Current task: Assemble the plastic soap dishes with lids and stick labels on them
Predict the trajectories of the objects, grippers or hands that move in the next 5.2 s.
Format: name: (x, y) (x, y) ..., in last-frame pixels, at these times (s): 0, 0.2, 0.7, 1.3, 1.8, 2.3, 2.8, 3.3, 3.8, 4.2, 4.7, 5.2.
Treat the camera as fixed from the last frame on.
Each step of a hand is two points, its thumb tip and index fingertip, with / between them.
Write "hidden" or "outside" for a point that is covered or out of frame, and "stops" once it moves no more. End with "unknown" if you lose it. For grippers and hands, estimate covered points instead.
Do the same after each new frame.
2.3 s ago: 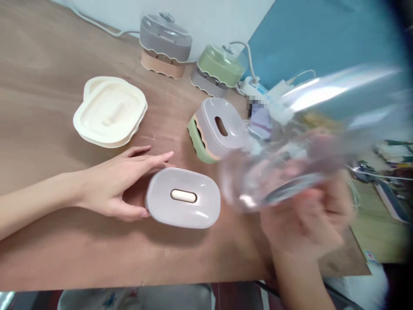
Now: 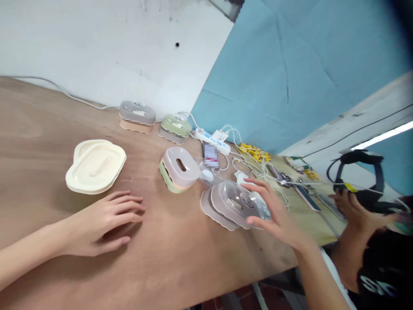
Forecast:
cream soap dish base: (96, 166) (96, 166) (116, 174) (139, 201) (136, 246) (130, 247) (139, 241) (143, 249) hidden hidden hidden hidden
gray slotted soap tray: (181, 165) (181, 165) (181, 165) (180, 157) (139, 221) (137, 220) (143, 233) (148, 229) (142, 234) (135, 242) (131, 246) (131, 246)
clear lid with label: (206, 174) (206, 174) (206, 174) (206, 174) (206, 174) (206, 174) (202, 172) (223, 135) (144, 228) (138, 237) (134, 243) (132, 244)
left hand: (126, 235)/(144, 222) (116, 200)/(128, 194) (116, 194)/(120, 167) (124, 224)/(133, 175) (111, 266)/(139, 186) (113, 247)/(134, 204) (117, 264)/(137, 223) (117, 256)/(133, 227) (115, 265)/(137, 191) (102, 268)/(125, 204) (111, 253)/(135, 217) (106, 266)/(124, 221)
right hand: (240, 211)/(238, 186) (221, 178)/(218, 169) (204, 169)/(203, 168) (180, 179)/(187, 143) (157, 248)/(135, 204) (184, 178)/(181, 167) (214, 179)/(212, 182) (248, 144)/(241, 140) (156, 218)/(153, 194) (134, 289)/(137, 216) (138, 284)/(128, 236) (137, 294)/(137, 240)

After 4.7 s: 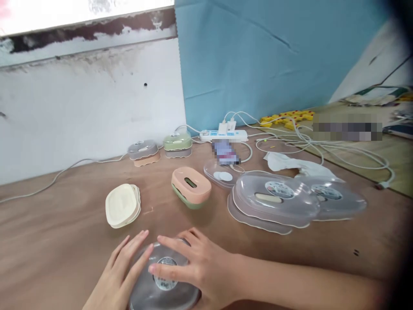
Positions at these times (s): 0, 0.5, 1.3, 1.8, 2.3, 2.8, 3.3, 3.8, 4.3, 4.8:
gray slotted soap tray: (165, 278) (163, 278) (171, 263) (170, 268) (171, 265) (171, 261) (172, 263) (166, 248) (158, 195) (156, 162)
clear lid with label: (166, 274) (163, 275) (170, 259) (170, 264) (170, 262) (170, 258) (171, 260) (166, 244) (158, 191) (156, 158)
left hand: (148, 288)/(154, 247) (143, 303)/(147, 254) (164, 285)/(175, 227) (171, 303)/(170, 229) (168, 293)/(170, 229) (169, 284)/(169, 226) (165, 282)/(171, 229) (165, 268)/(161, 219) (170, 199)/(150, 190) (159, 169)/(155, 150)
right hand: outside/(151, 269) outside/(157, 272) (178, 309)/(162, 244) outside/(165, 231) outside/(175, 208) outside/(178, 205) outside/(176, 206) (180, 288)/(173, 213) (189, 250)/(179, 217) (195, 225)/(186, 199)

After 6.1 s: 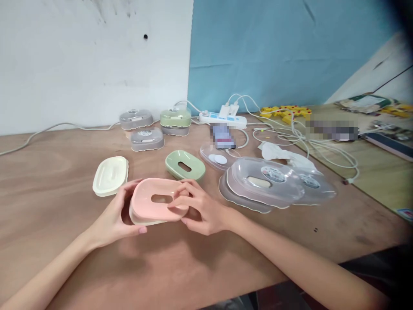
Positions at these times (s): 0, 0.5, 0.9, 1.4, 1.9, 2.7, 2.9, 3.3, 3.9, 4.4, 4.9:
cream soap dish base: (154, 220) (155, 222) (156, 231) (156, 232) (157, 212) (155, 212) (155, 215) hidden hidden hidden hidden
pink slotted soap tray: (160, 199) (157, 200) (157, 210) (159, 212) (159, 211) (158, 212) (159, 217) (159, 219) (149, 220) (148, 221) (148, 210)
clear lid with label: (217, 157) (217, 157) (217, 157) (217, 157) (215, 158) (211, 145) (192, 142) (161, 214) (150, 217) (149, 217) (148, 207)
left hand: (148, 227)/(144, 182) (148, 219)/(144, 182) (147, 236)/(146, 192) (154, 238)/(168, 208) (148, 229)/(160, 202) (149, 232)/(156, 195) (150, 239)/(153, 192) (152, 241)/(146, 185) (150, 244)/(149, 186) (146, 248)/(147, 188) (121, 204)/(122, 173)
right hand: (183, 221)/(171, 210) (170, 222)/(161, 206) (170, 241)/(160, 216) (171, 250)/(159, 217) (220, 167)/(220, 159) (214, 142)/(218, 144) (196, 140)/(195, 142) (170, 193)/(161, 190) (137, 234)/(150, 190) (131, 254)/(149, 193) (157, 235)/(145, 181)

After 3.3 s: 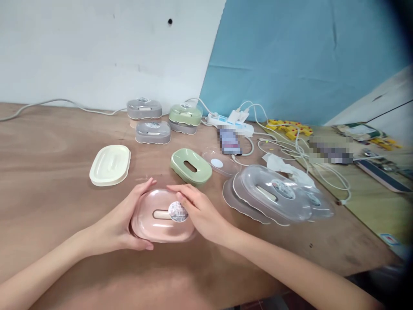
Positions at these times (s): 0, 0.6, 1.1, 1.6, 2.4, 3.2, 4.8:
pink slotted soap tray: (163, 218) (152, 218) (152, 218) (153, 206) (156, 125) stops
clear lid with label: (165, 213) (154, 215) (153, 215) (154, 203) (157, 120) stops
cream soap dish base: (110, 165) (110, 165) (110, 165) (110, 165) (155, 208) (149, 234) (163, 225)
green slotted soap tray: (191, 166) (191, 166) (191, 166) (191, 166) (189, 170) (154, 209) (164, 205)
clear lid with label: (219, 164) (219, 164) (219, 164) (219, 164) (219, 164) (219, 164) (155, 189)
left hand: (154, 241)/(153, 180) (152, 245)/(157, 182) (147, 247)/(153, 184) (125, 198)/(129, 164) (144, 235)/(153, 190) (132, 253)/(137, 173) (147, 221)/(142, 168)
right hand: (178, 192)/(167, 188) (140, 233)/(156, 186) (133, 254)/(155, 189) (160, 235)/(152, 176) (165, 155)/(170, 132) (168, 239)/(138, 207) (152, 185)/(158, 155)

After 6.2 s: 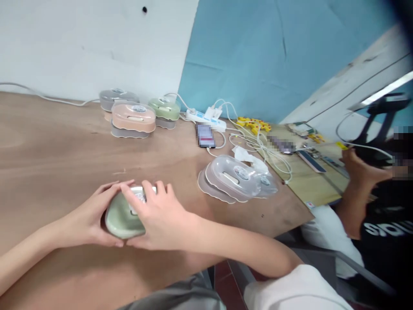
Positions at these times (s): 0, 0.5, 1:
green slotted soap tray: (130, 214) (138, 217) (138, 214)
left hand: (126, 233)/(132, 185) (129, 243)/(137, 190) (131, 244)/(136, 185)
right hand: (123, 242)/(123, 183) (129, 256)/(125, 191) (134, 248)/(123, 190)

